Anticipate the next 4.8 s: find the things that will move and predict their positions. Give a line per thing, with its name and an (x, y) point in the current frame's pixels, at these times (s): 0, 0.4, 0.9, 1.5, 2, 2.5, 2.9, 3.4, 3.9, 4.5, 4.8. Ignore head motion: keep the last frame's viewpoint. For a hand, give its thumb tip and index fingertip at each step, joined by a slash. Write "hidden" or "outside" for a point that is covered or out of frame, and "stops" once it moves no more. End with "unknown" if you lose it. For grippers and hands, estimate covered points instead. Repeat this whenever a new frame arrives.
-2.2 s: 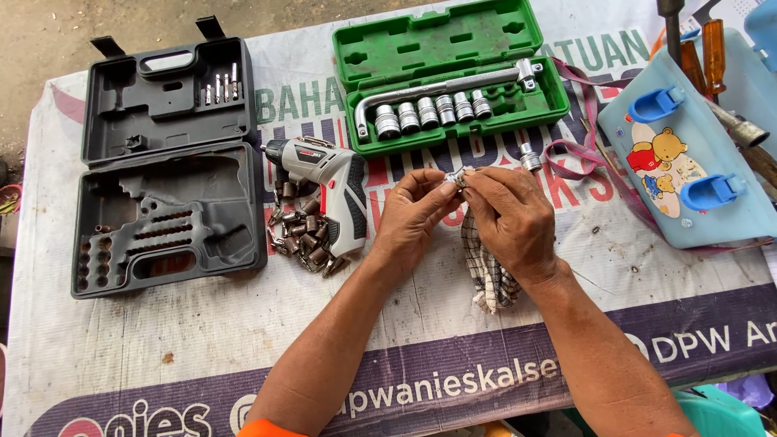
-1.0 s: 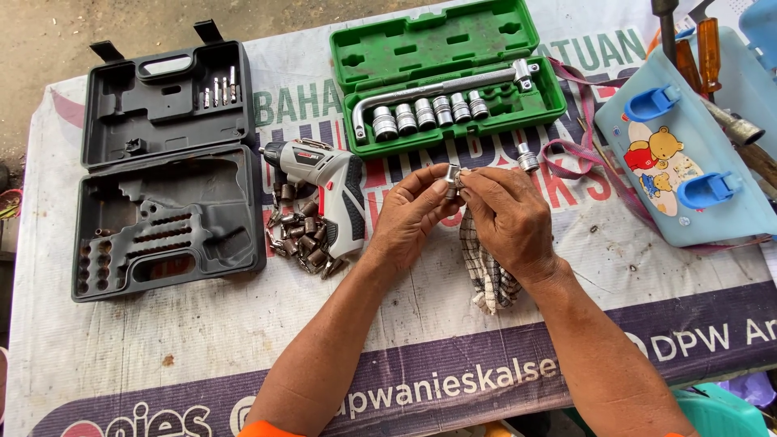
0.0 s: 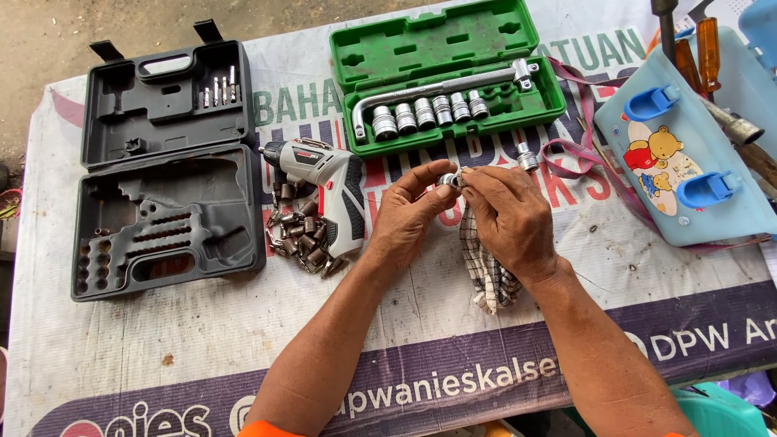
left hand: (449, 184)/(446, 161) (443, 184)/(442, 159) (445, 182)/(444, 163) (451, 188)/(455, 169) (452, 188)/(449, 162) (450, 188)/(445, 166) (439, 179)/(440, 162) (434, 179)/(431, 153) stops
right hand: (465, 185)/(463, 174) (465, 186)/(462, 177) (461, 188)/(460, 179) (467, 182)/(466, 173) (464, 186)/(462, 178) (461, 188)/(459, 178) (462, 188)/(460, 179) (459, 190)/(458, 180) (455, 194)/(452, 184) (453, 194)/(451, 185) (450, 197)/(446, 189)

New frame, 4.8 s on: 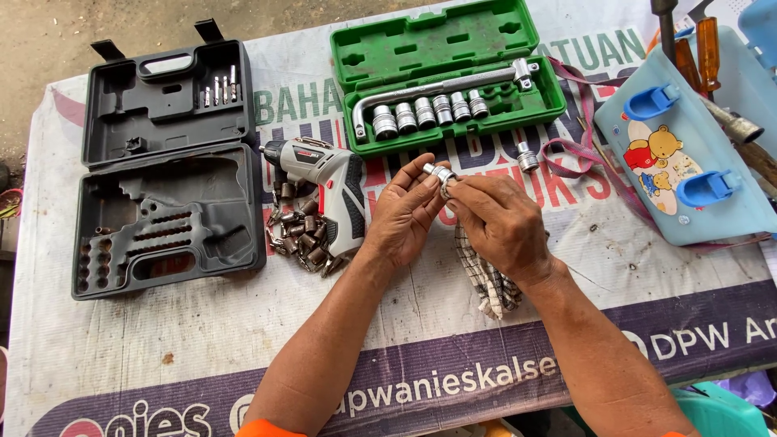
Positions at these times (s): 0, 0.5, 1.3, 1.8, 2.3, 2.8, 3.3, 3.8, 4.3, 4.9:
chrome socket: (438, 172) (439, 175) (454, 179) (456, 183) (453, 178) stops
left hand: (433, 178)/(431, 157) (439, 182)/(434, 152) (453, 192)/(451, 163) (451, 187)/(453, 165) (446, 185)/(449, 161) (448, 186)/(447, 160) (445, 183)/(444, 160) (447, 187)/(443, 163) (449, 187)/(445, 161) (438, 180)/(440, 156)
right hand: (451, 197)/(447, 188) (462, 188)/(459, 179) (462, 186)/(459, 177) (466, 183)/(465, 171) (464, 185)/(463, 176) stops

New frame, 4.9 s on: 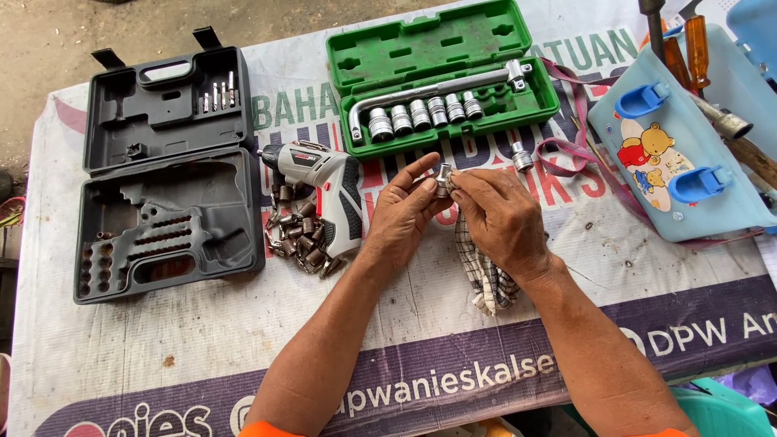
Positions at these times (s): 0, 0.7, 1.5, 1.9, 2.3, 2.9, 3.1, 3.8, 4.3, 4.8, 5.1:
left hand: (433, 181)/(435, 157) (434, 181)/(433, 160) (441, 183)/(446, 165) (435, 181)/(441, 162) (435, 182)/(435, 158) (437, 180)/(432, 164) (445, 185)/(435, 162) (425, 180)/(417, 154) (441, 187)/(439, 166) (435, 181)/(428, 162) (433, 182)/(421, 160)
right hand: (455, 189)/(454, 178) (455, 191)/(452, 180) (458, 186)/(456, 175) (459, 186)/(456, 176) (457, 188)/(456, 177) (459, 186)/(457, 176) (455, 191)/(453, 182) (457, 189)/(458, 174) (461, 182)/(463, 165) (453, 192)/(447, 182) (462, 184)/(460, 173)

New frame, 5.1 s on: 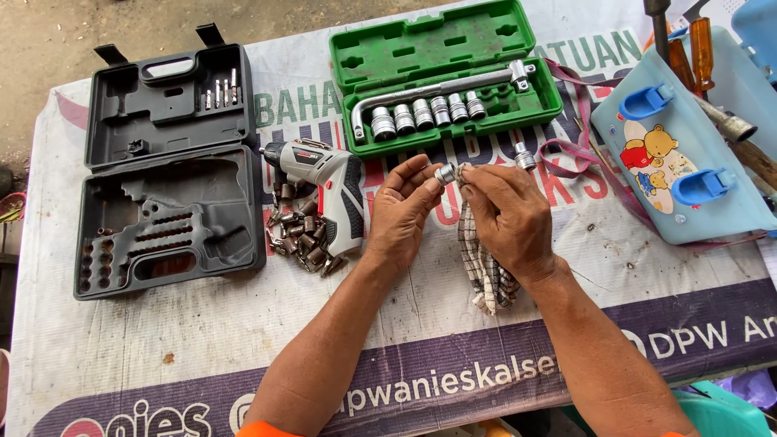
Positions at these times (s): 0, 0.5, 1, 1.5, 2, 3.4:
left hand: (435, 181)/(424, 159) (452, 193)/(432, 155) (447, 186)/(439, 162) (439, 180)/(444, 166) (443, 183)/(442, 157) (438, 174)/(443, 174)

